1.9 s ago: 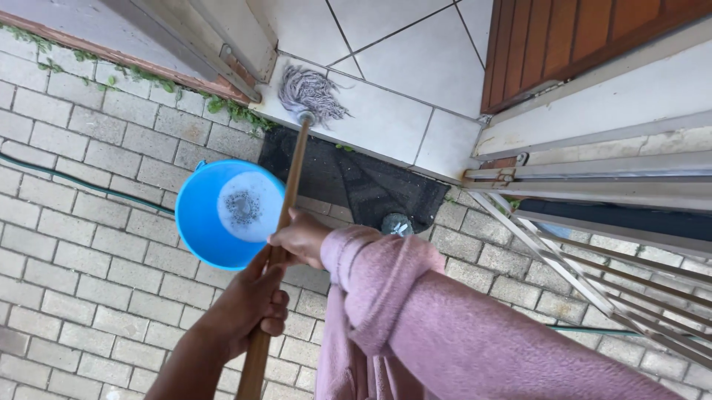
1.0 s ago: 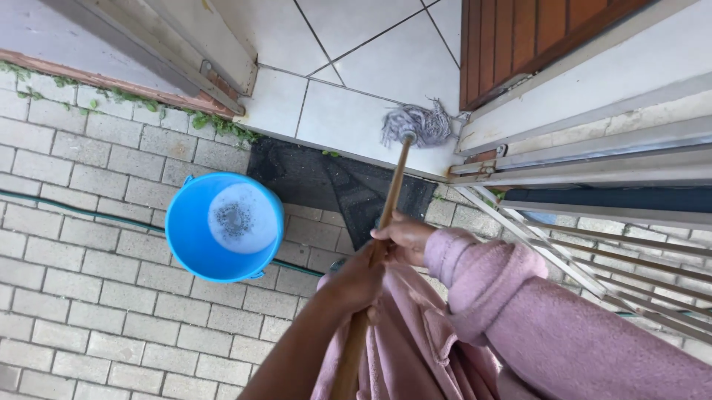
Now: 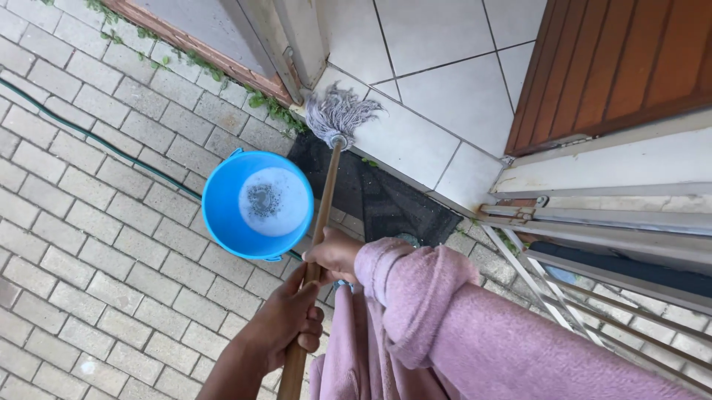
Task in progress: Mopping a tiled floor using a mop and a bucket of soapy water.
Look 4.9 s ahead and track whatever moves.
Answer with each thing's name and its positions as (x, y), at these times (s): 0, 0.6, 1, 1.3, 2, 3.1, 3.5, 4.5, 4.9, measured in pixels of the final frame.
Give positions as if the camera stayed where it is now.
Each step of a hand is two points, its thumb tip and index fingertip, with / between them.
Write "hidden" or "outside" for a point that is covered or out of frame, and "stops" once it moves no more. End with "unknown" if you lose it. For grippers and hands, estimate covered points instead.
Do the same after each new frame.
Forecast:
string mop with wooden handle: (322, 220) (326, 179) (335, 151) (342, 151) (338, 232) (185, 291) (174, 356) (250, 354) (240, 312)
left hand: (316, 281)/(317, 262) (327, 228)/(325, 208) (344, 178)/(344, 170) (343, 201)/(344, 179) (328, 303)/(326, 263) (190, 392)/(185, 343) outside outside outside/(224, 335)
right hand: (303, 254)/(314, 236) (310, 198)/(329, 176) (328, 163)/(340, 151) (333, 172)/(344, 156) (323, 254)/(346, 230) (191, 311)/(218, 251) (187, 383)/(210, 302) (261, 375)/(276, 318) (243, 330)/(256, 291)

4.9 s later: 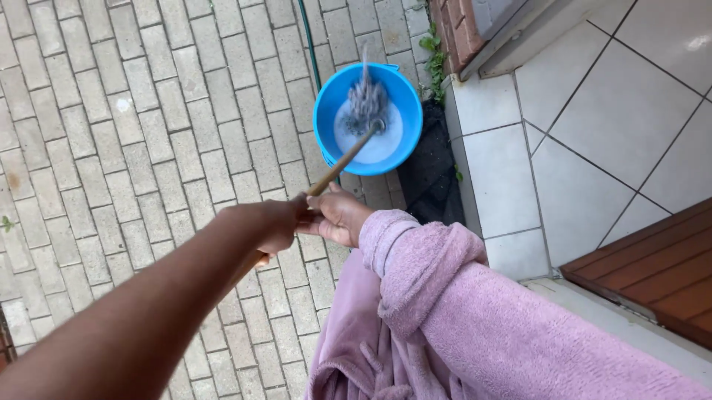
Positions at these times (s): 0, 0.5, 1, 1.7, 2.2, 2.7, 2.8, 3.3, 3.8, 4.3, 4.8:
string mop with wooden handle: (323, 184) (323, 112) (359, 134) (374, 139) (367, 136) (361, 140) (360, 139) (367, 158) (356, 140) (362, 151) (357, 134)
left hand: (277, 231)/(306, 189) (299, 130)/(303, 119) (348, 146)/(348, 141) (379, 152)/(369, 149) (368, 142)/(366, 139) (361, 157)/(360, 153) (359, 155)/(359, 152) (362, 154)/(362, 154) (354, 158)/(351, 156) (355, 149)/(353, 145) (353, 142)/(352, 144)
right hand: (308, 198)/(330, 180) (346, 120)/(341, 122) (392, 119)/(392, 122) (383, 131)/(386, 133) (384, 134)/(390, 136) (378, 146)/(383, 149) (381, 146)/(384, 148) (377, 134)/(373, 145) (386, 145)/(388, 151) (378, 135)/(373, 142) (374, 141)/(370, 146)

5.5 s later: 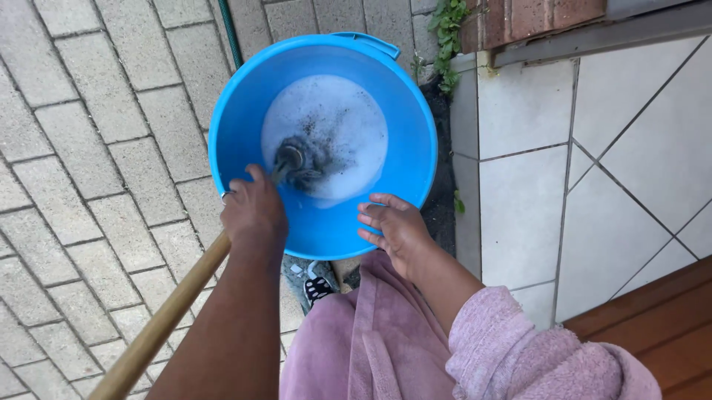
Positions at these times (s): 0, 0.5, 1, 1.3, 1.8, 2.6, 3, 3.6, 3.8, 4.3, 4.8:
string mop with wooden handle: (217, 252) (310, 202) (291, 214) (277, 229) (230, 272) (333, 239) (268, 260) (298, 271) (275, 264) (160, 324) (306, 285)
left hand: (270, 197)/(249, 172) (310, 224)/(313, 232) (281, 235)/(284, 253) (256, 232)/(260, 260) (250, 188)/(268, 217) (348, 128)/(323, 116) (313, 127)/(314, 126) (315, 144)/(334, 145) (330, 141)/(338, 144) (342, 157)/(312, 128) (355, 151)/(301, 135)
right hand: (365, 207)/(369, 197) (391, 166)/(370, 182) (370, 100)/(349, 124) (346, 121)/(344, 129) (321, 154)/(302, 156) (311, 183)/(294, 187) (322, 168)/(308, 189) (325, 187)/(307, 209) (286, 206)/(286, 215) (314, 206)/(308, 197) (366, 171)/(319, 176)

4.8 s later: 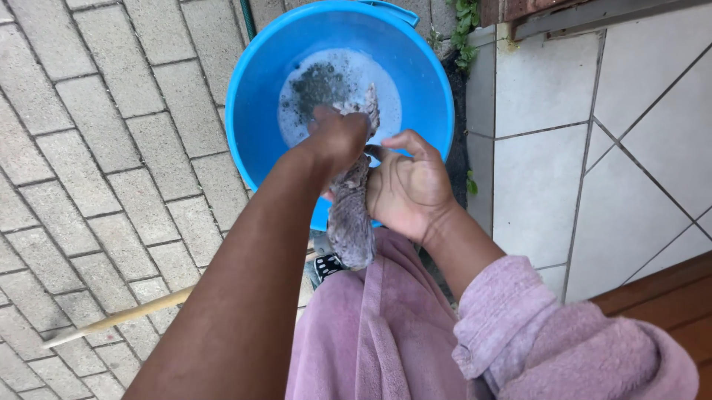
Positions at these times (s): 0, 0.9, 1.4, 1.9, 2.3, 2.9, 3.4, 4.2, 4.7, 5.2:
string mop with wooden handle: (317, 249) (223, 295) (287, 269) (293, 276) (284, 278) (306, 263) (203, 296) (122, 314) (104, 329) (250, 204)
left hand: (368, 118)/(313, 103) (261, 113)/(316, 101) (341, 119)/(346, 118) (317, 97)/(352, 120) (322, 92)/(345, 76) (358, 100)/(350, 112) (347, 99)/(328, 103) (270, 164)/(275, 211) (289, 183)/(247, 218) (256, 220)/(234, 212)
right hand: (379, 133)/(332, 141) (324, 139)/(300, 168) (299, 182)/(304, 189) (325, 149)/(313, 197) (325, 159)/(321, 172) (306, 176)/(317, 191) (324, 181)/(333, 181) (335, 64)/(325, 60) (462, 75)/(432, 49) (378, 174)/(404, 167)

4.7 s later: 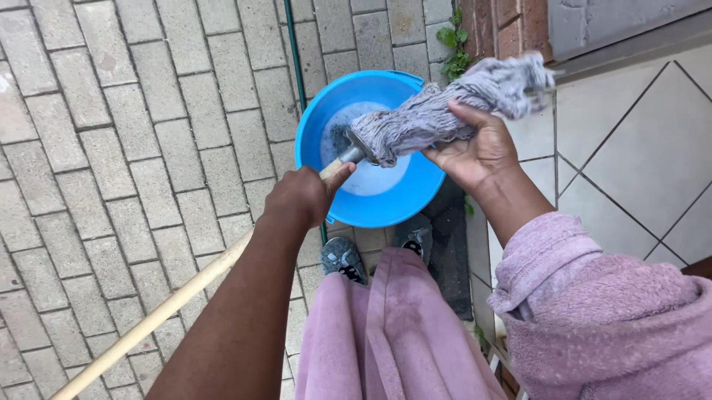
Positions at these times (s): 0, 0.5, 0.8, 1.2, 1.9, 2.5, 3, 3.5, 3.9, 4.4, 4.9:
string mop with wooden handle: (239, 250) (332, 176) (381, 207) (400, 224) (548, 286) outside outside (625, 237) (635, 237) (707, 272) (677, 349)
left hand: (354, 166)/(317, 198) (338, 183)/(318, 185) (385, 216)/(368, 247) (400, 238)/(387, 265) (565, 339)/(542, 337) outside/(685, 276) (711, 267)/(678, 267) (663, 306)/(635, 286) (691, 306)/(652, 271) outside/(706, 287) (695, 393)/(679, 363)
right hand: (450, 105)/(434, 95) (408, 155)/(419, 165) (383, 194)/(357, 212) (404, 209)/(377, 226) (621, 214)/(570, 219) outside/(687, 248) outside/(681, 214) (585, 249)/(566, 234) (574, 245)/(579, 227) (673, 276)/(665, 263) (637, 343)/(628, 332)

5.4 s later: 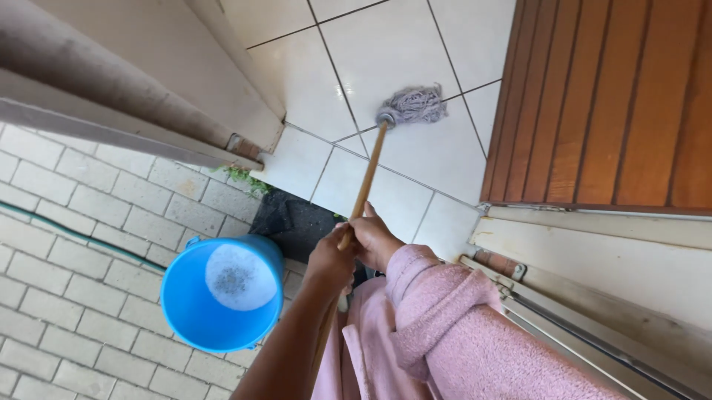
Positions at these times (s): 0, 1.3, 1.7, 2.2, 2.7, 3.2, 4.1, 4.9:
string mop with wooden handle: (360, 203) (400, 189) (454, 154) (442, 186) (395, 288) (440, 230) (444, 210) (482, 261)
left hand: (352, 244)/(347, 224) (392, 226)/(385, 213) (455, 177)/(447, 163) (426, 209)/(431, 191) (375, 288)/(369, 282) (362, 232)/(375, 220) (427, 228)/(428, 215) (420, 244)/(429, 244)
right hand: (352, 222)/(369, 202) (387, 215)/(400, 195) (445, 166)/(452, 155) (434, 193)/(427, 185) (387, 268)/(379, 256) (387, 182)/(374, 168) (426, 206)/(421, 200) (434, 219)/(422, 206)

